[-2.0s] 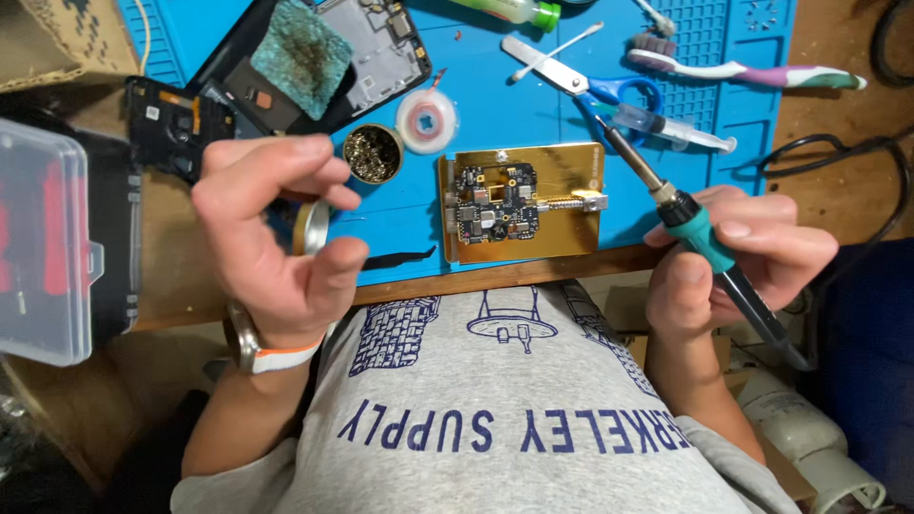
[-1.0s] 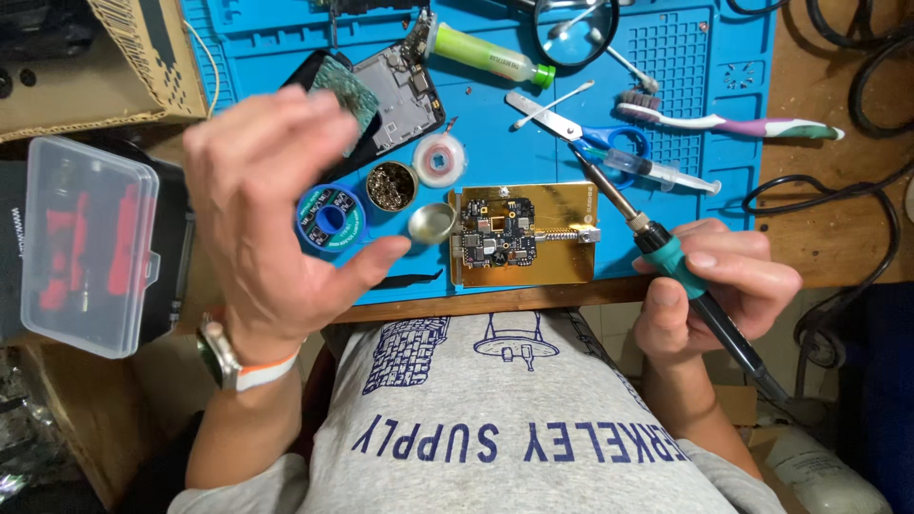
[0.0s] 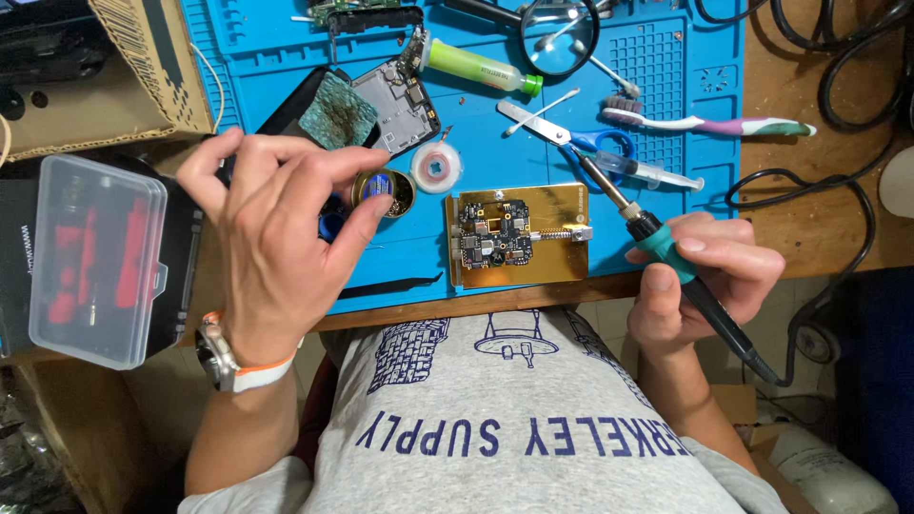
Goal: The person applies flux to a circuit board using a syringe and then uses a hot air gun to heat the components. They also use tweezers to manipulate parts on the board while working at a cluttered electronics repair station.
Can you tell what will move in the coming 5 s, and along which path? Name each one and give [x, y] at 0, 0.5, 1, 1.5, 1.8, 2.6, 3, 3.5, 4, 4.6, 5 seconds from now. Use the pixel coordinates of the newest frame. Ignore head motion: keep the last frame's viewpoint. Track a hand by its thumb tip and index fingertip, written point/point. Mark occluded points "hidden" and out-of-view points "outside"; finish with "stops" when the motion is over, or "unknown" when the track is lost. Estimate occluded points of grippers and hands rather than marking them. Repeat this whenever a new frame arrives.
soldering iron with teal grip: [663, 250] [650, 260] [649, 266] [646, 267] [646, 268] [712, 240] [705, 259] [719, 237] [719, 251] stops
gold tin lid with blue label: [376, 190] [384, 190] [397, 195] [386, 197] stops
left hand: [393, 191]/[377, 164] [410, 188]/[386, 158] [403, 196]/[406, 176] [441, 197]/[393, 181] [454, 206]/[382, 178] [492, 256]/[457, 209] [471, 231]/[424, 252] [424, 204]/[443, 223] [494, 244]/[438, 229] [444, 261]/[441, 210] [466, 248]/[454, 235]
right hand: [668, 276]/[699, 259] [663, 287]/[688, 264] [663, 294]/[682, 272] [669, 297]/[682, 271] [672, 296]/[683, 272] [690, 248]/[734, 247] [734, 280]/[706, 264] [733, 262]/[739, 250] [737, 274]/[693, 254] [733, 272]/[694, 257] [738, 272]/[697, 260]

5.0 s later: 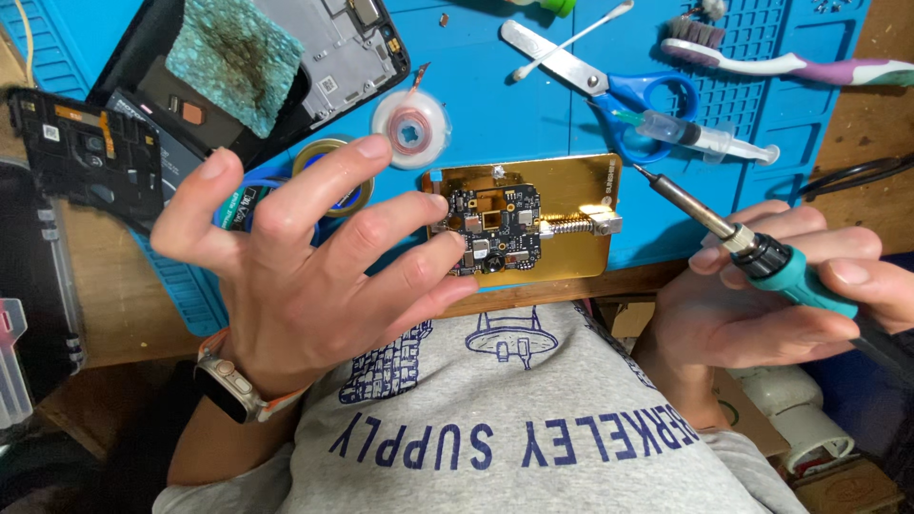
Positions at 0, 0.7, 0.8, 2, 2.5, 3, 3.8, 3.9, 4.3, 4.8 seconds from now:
soldering iron with teal grip: [795, 280] [788, 277] [784, 279] [733, 305] [741, 307] [879, 374] [815, 353] [765, 315] hidden hidden
left hand: [453, 249]/[436, 231] [421, 240]/[414, 249] [475, 270]/[410, 263] [404, 261]/[408, 246] [420, 265]/[416, 241] [485, 303]/[457, 293] [411, 324]/[407, 297] [402, 328]/[390, 294] [401, 318]/[382, 290] [440, 324]/[402, 300]
right hand: [839, 330]/[759, 276] [829, 331]/[757, 277] [826, 337]/[755, 277] [777, 363]/[727, 301] [799, 369]/[785, 308] outside [784, 352]/[788, 355] [730, 317]/[742, 306] [646, 242]/[645, 245] [637, 232]/[644, 246]

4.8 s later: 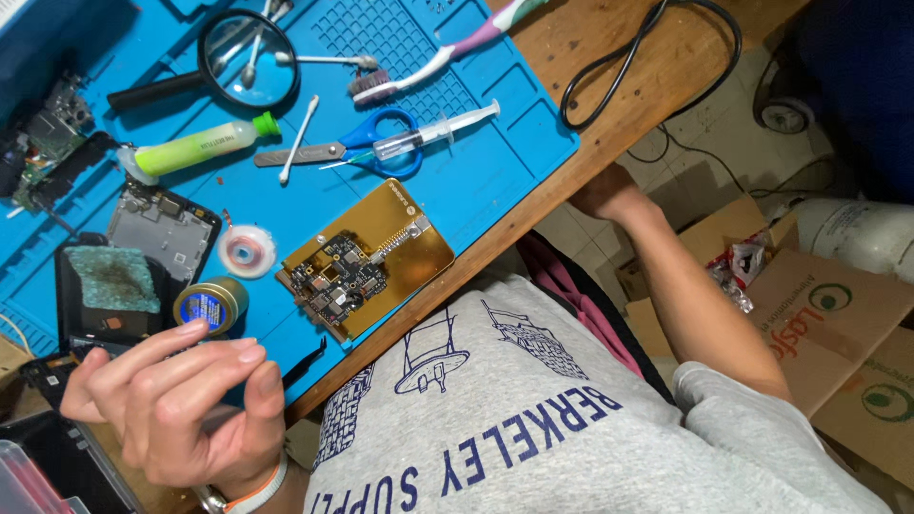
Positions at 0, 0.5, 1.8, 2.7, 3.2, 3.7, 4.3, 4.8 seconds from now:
flux syringe with green label: [190, 148] [190, 148] [190, 148] [204, 276] [241, 359] [167, 389] [139, 485] outside
green syringe cap: [266, 126] [266, 126] [266, 126] [311, 230] [344, 282] [448, 174] [415, 162] [415, 162]
black curved tweezers: [296, 371] [296, 371] [296, 371] [296, 371] [296, 371] [296, 371] [280, 380] [263, 389]
left hand: [263, 364]/[250, 364] [240, 385]/[229, 376] [141, 341]/[124, 322] [156, 246]/[177, 259] [238, 387]/[233, 334] [185, 396]/[148, 376] [177, 483]/[110, 467] outside
right hand: [562, 192]/[574, 200] [602, 209]/[621, 217] outside/[400, 498] [297, 264]/[307, 221] [327, 335]/[323, 286] [446, 182]/[448, 177] [248, 400]/[280, 393] [226, 423]/[245, 394]

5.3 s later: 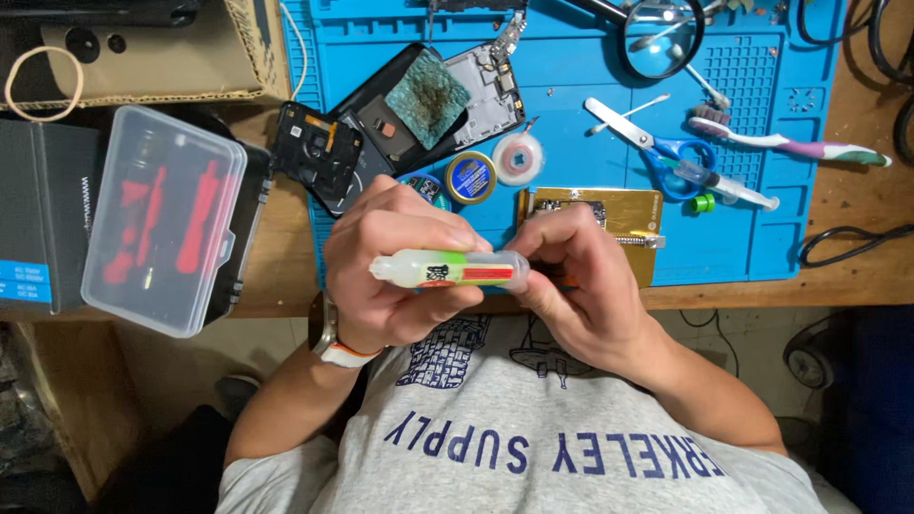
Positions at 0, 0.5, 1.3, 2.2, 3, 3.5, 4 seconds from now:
flux syringe with green label: [450, 268] [470, 272] [480, 276] [482, 264] [604, 290] [653, 240] [618, 259]
black curved tweezers: hidden hidden hidden [661, 248] [761, 214] hidden hidden
left hand: [474, 301]/[460, 245] [491, 306]/[486, 248] [502, 307]/[500, 251] [507, 296]/[501, 248] [632, 292]/[641, 267] [511, 276]/[467, 190] [547, 291]/[558, 177]
right hand: [522, 286]/[526, 259] [531, 279]/[543, 278] [547, 284]/[544, 278] [675, 265]/[683, 255] [631, 337]/[629, 258] [670, 264]/[706, 230] [621, 278]/[657, 244]

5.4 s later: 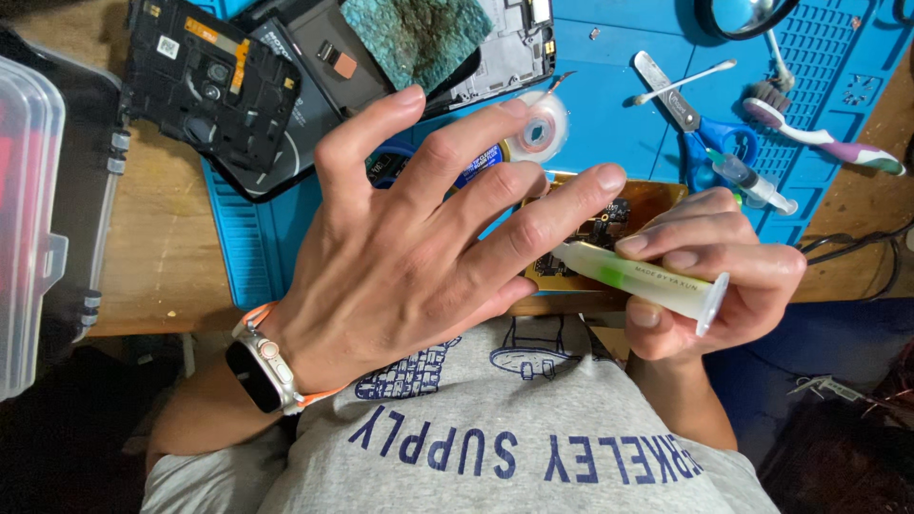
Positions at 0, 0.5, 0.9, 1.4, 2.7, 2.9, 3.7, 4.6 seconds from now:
flux syringe with green label: [638, 281] [630, 277] [641, 277] [636, 275] [659, 260] [633, 263] [750, 319] [627, 360]
left hand: [564, 225]/[615, 170] [548, 224]/[607, 168] [540, 251]/[600, 176] [537, 243]/[582, 182] [535, 274]/[595, 170] [528, 273]/[588, 170] [621, 390]/[628, 270] [654, 411]/[628, 330]
right hand: [646, 314]/[696, 269] [635, 306]/[684, 266] [648, 306]/[698, 264] [645, 303]/[694, 264] [675, 285]/[752, 248] [644, 284]/[715, 255] [690, 356]/[769, 331] [710, 251]/[741, 244]

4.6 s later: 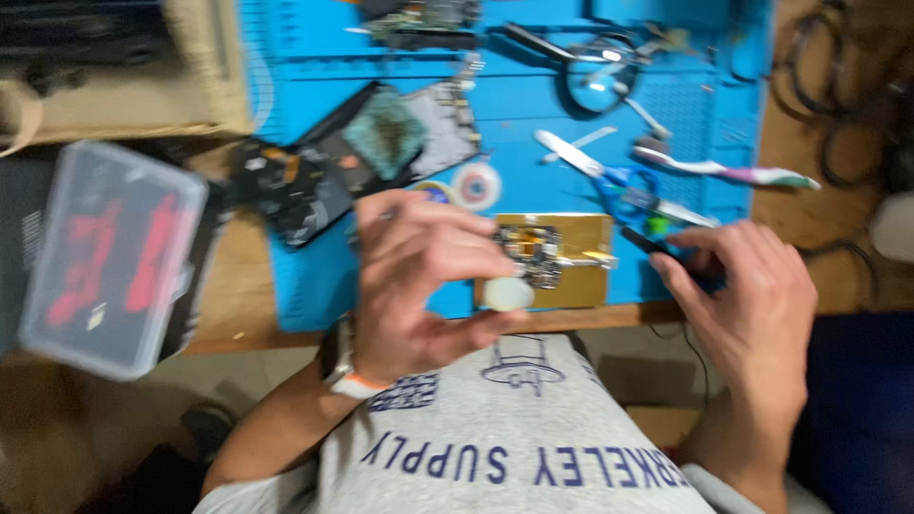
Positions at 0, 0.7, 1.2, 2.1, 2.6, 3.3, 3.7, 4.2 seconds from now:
flux syringe with green label: [504, 294] [472, 270] [458, 289] [500, 307] [508, 310] [520, 309] [565, 294] [556, 285]
black curved tweezers: [660, 251] [673, 257] [575, 308] hidden hidden hidden hidden hidden
left hand: [523, 323]/[507, 277] [483, 299]/[470, 253] [468, 316]/[445, 271] [507, 340]/[500, 292] [515, 341]/[504, 290] [512, 319]/[507, 291] [523, 354]/[476, 292] [406, 403]/[299, 253]
right hand: [655, 262]/[676, 251] [689, 282]/[706, 278] [610, 318]/[629, 302] [573, 320]/[583, 302] [576, 317]/[594, 300] [575, 370]/[556, 275] [573, 311]/[574, 274] [546, 299]/[554, 289]

